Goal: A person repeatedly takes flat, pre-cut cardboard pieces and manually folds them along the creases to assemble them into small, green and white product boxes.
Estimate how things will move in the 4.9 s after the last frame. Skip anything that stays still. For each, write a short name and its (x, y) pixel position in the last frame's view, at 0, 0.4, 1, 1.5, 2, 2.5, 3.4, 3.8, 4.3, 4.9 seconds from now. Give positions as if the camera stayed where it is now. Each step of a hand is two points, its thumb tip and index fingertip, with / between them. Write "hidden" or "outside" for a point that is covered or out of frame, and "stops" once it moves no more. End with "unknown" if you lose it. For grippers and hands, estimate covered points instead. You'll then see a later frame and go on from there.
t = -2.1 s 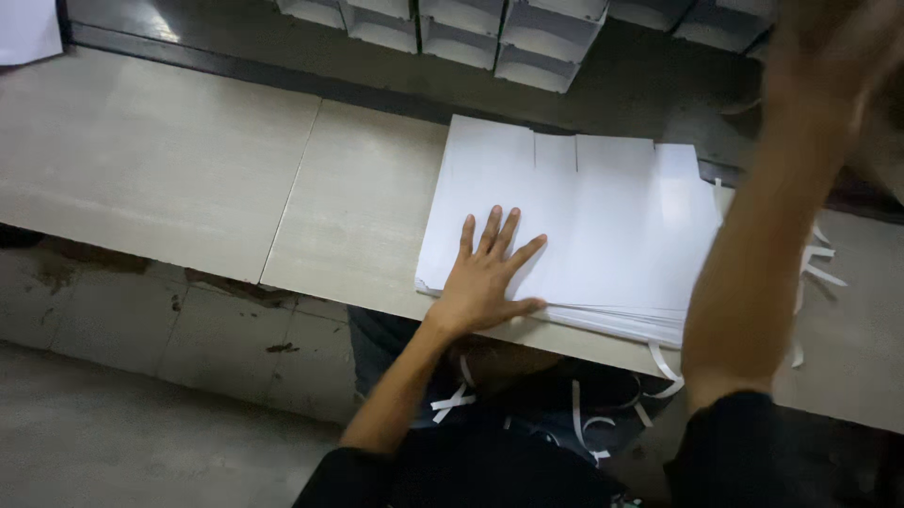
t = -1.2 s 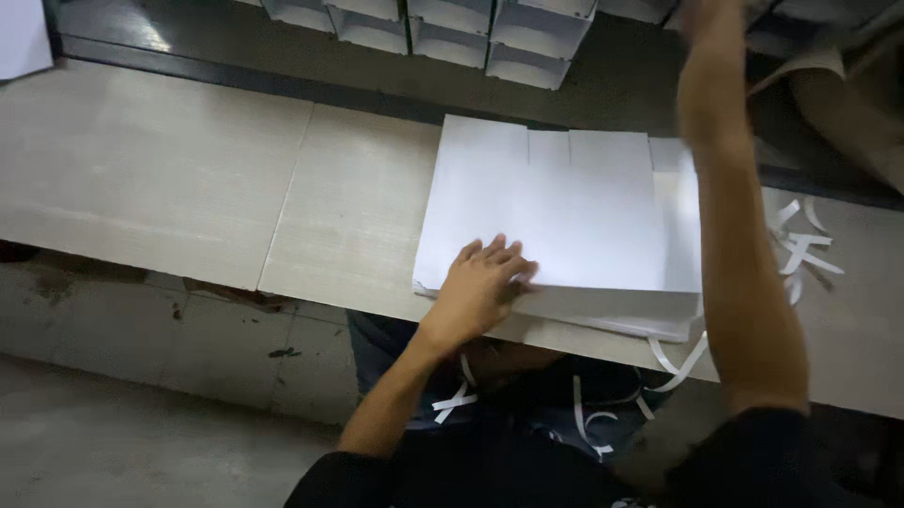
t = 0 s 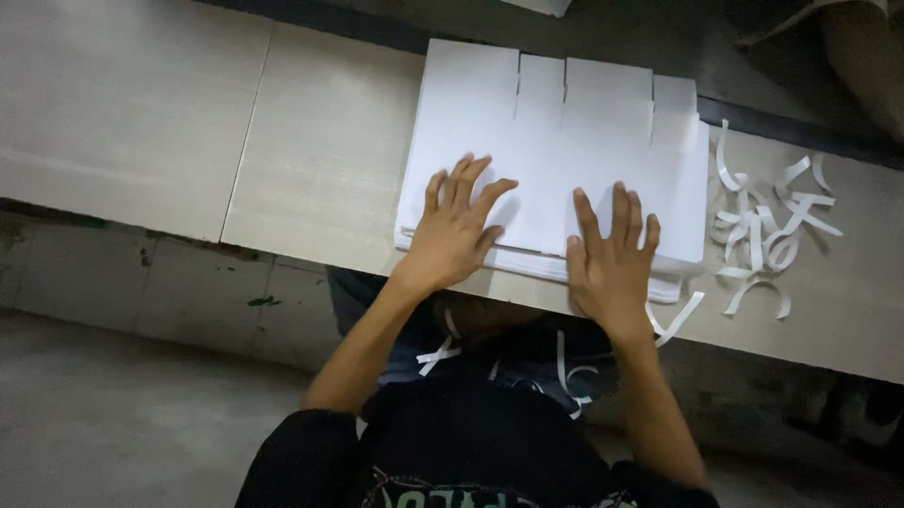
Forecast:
green and white cardboard box: (554, 158) (558, 158) (554, 149) (562, 154) (539, 147) (557, 157) (536, 134) (504, 124) (496, 142) (464, 75)
left hand: (502, 237)/(514, 191) (511, 229)/(505, 178) (528, 249)/(539, 233) (535, 234)/(528, 230) (532, 233)/(541, 197) (550, 242)/(565, 187) (542, 234)/(542, 183) (567, 239)/(573, 201) (483, 256)/(468, 213) (471, 174)/(441, 99)
right hand: (569, 245)/(580, 200) (461, 281)/(489, 202) (638, 251)/(697, 206) (652, 247)/(693, 221) (592, 236)/(640, 181) (670, 251)/(680, 226) (573, 227)/(589, 172) (538, 241)/(572, 155) (511, 238)/(534, 165) (520, 316)/(585, 255)

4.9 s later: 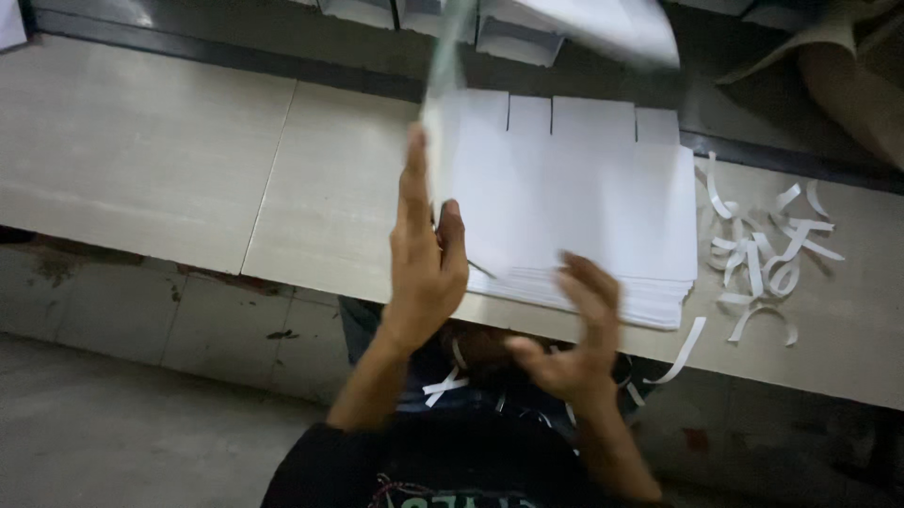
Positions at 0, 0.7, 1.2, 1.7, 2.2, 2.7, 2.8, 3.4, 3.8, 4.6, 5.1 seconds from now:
green and white cardboard box: (446, 127) (496, 162) (526, 150) (479, 149) (497, 155) (498, 180) (521, 186) (535, 255) (525, 271) (520, 275) (521, 278)
white tape backing strip: hidden hidden hidden (573, 238) (591, 270) (761, 233) hidden hidden hidden hidden hidden
left hand: (457, 210)/(424, 148) (534, 281)/(528, 263) (569, 276)/(544, 262) (536, 243)/(511, 234) (545, 264)/(519, 253) (310, 212)/(344, 210) (316, 210)/(350, 212) (496, 166)/(494, 170) (517, 182)/(517, 192) (524, 193)/(513, 204) (524, 193)/(513, 205)
right hand: (511, 341)/(568, 283) (550, 287)/(571, 281) (576, 286)/(596, 292) (608, 302)/(627, 302) (603, 276)/(596, 292) (750, 274)/(819, 232) (764, 268)/(818, 237) (615, 236)/(601, 180) (535, 244)/(562, 176) (527, 240)/(536, 197) (531, 243)/(542, 198)

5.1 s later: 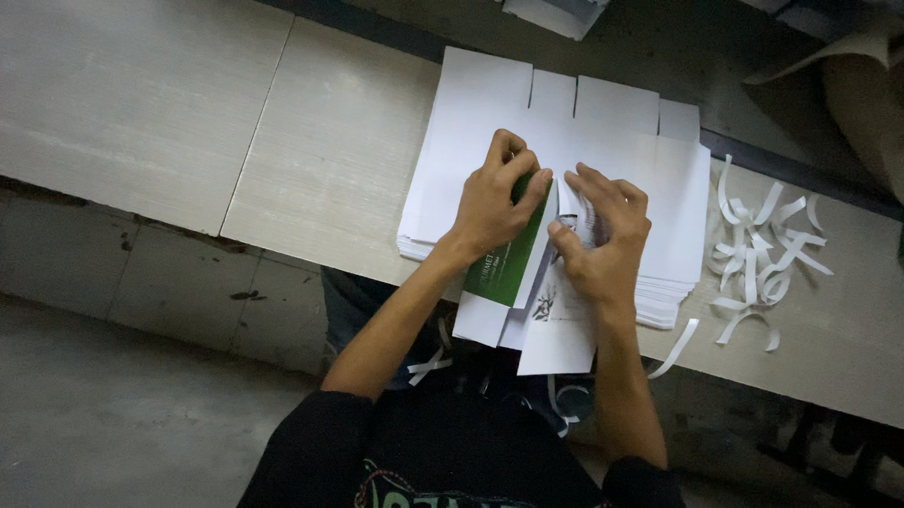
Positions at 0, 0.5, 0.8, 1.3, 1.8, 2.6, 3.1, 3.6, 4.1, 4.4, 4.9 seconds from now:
green and white cardboard box: (537, 268) (536, 265) (537, 266) (536, 264) (544, 263) (540, 230) (543, 230) (550, 228) (541, 270) (515, 258) (634, 279)
left hand: (552, 178)/(535, 189) (551, 178)/(535, 189) (551, 179)/(535, 189) (547, 176)/(531, 187) (552, 178)/(535, 184) (527, 189)/(537, 143) (527, 187)/(537, 144) (527, 187)/(530, 143) (553, 209)/(563, 161) (513, 164)/(525, 135) (566, 266)/(581, 188)
right hand: (553, 233)/(568, 184) (549, 231)/(562, 185) (550, 231)/(561, 184) (543, 236)/(556, 185) (553, 177)/(549, 194) (558, 197)/(558, 155) (543, 216)/(539, 173) (583, 338)/(573, 300) (540, 286)/(582, 212) (606, 289)/(611, 238) (616, 307)/(616, 277)

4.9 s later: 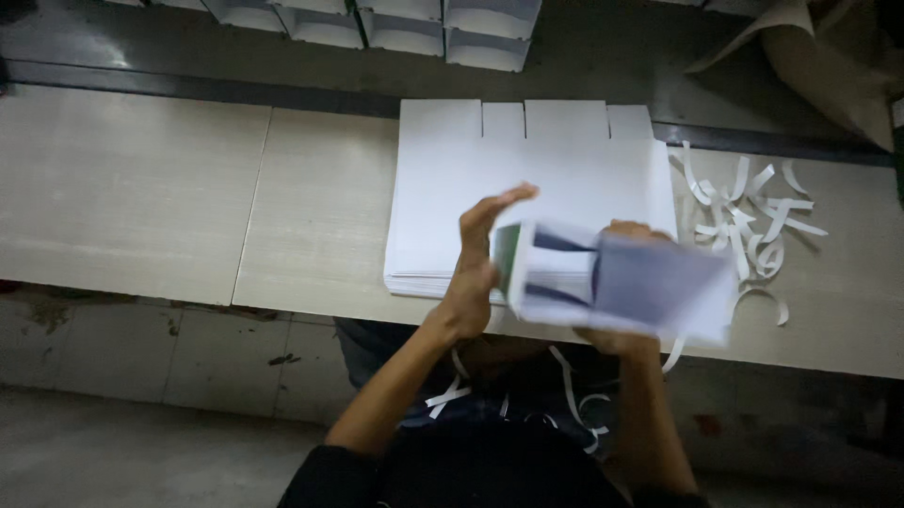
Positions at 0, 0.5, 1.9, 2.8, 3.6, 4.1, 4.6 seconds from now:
green and white cardboard box: (600, 275) (603, 216) (567, 224) (555, 233) (550, 224) (521, 231) (510, 226)
left hand: (502, 273)/(514, 202) (541, 271)/(535, 192) (521, 274)/(513, 260) (532, 301)/(523, 270) (527, 279)/(530, 238) (533, 278)/(554, 258) (519, 278)/(551, 246)
right hand: (589, 305)/(583, 277) (564, 263)/(591, 253) (603, 309)/(637, 235) (560, 289)/(565, 243) (582, 271)/(589, 257) (546, 276)/(555, 277) (553, 266)/(545, 269)

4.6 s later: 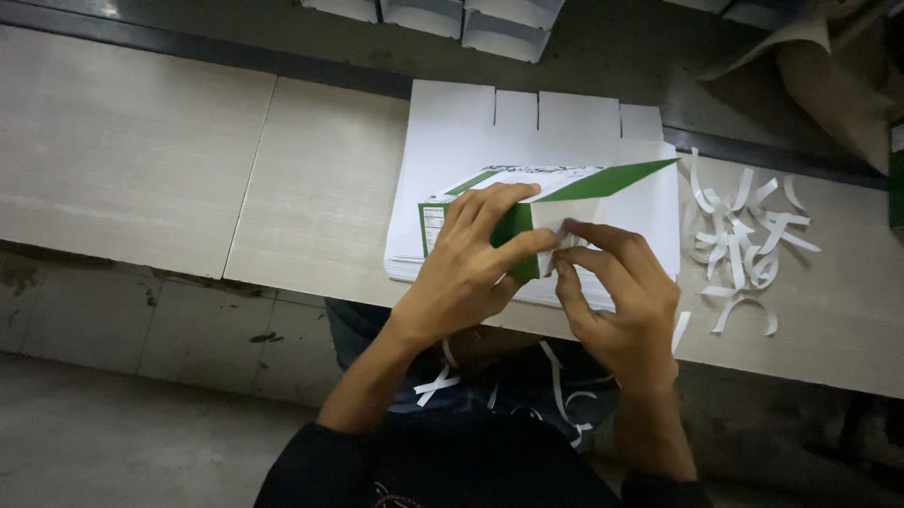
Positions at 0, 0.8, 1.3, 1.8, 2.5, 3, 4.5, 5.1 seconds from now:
green and white cardboard box: (523, 219) (524, 212) (529, 221) (558, 233) (579, 232) (581, 235) (573, 234) (569, 238)
white tape backing strip: (562, 248) (559, 266) (689, 244) hidden hidden hidden hidden hidden
left hand: (525, 273)/(563, 243) (544, 267)/(570, 248) (529, 270)/(551, 248) (548, 280)/(576, 261) (535, 288)/(537, 242) (514, 226)/(514, 200) (513, 224)/(527, 194) (513, 220)/(529, 203)
right hand: (565, 263)/(558, 265) (577, 269)/(570, 270) (703, 257)/(709, 251) (652, 268)/(645, 267) (618, 251)/(639, 206) (613, 253)/(646, 210) (623, 235)/(626, 187) (571, 290)/(620, 248)

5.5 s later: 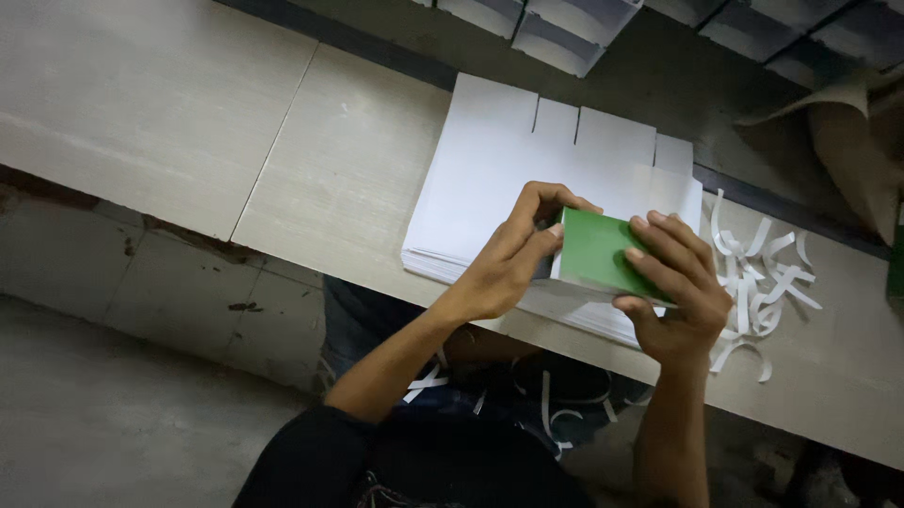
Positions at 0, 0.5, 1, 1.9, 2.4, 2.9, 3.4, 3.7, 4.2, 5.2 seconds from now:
green and white cardboard box: (613, 257) (607, 256) (601, 250) (632, 260) (633, 258) (654, 176) (673, 36) (679, 48) stops
left hand: (558, 234)/(582, 210) (558, 235)/(581, 211) (553, 280)/(573, 196) (573, 295)/(587, 287) (569, 298)/(589, 284) (568, 291)/(550, 188) (537, 306)/(565, 274) (547, 288)/(555, 278) (514, 271)/(503, 270) (531, 263)/(528, 211)
right hand: (608, 310)/(626, 262) (607, 310)/(618, 264) (608, 307)/(612, 274) (647, 322)/(680, 311) (656, 313)/(659, 318) (694, 225)/(702, 195) (702, 90)/(690, 81) (635, 233)/(650, 200) (599, 301)/(598, 306) (569, 283)/(606, 237)

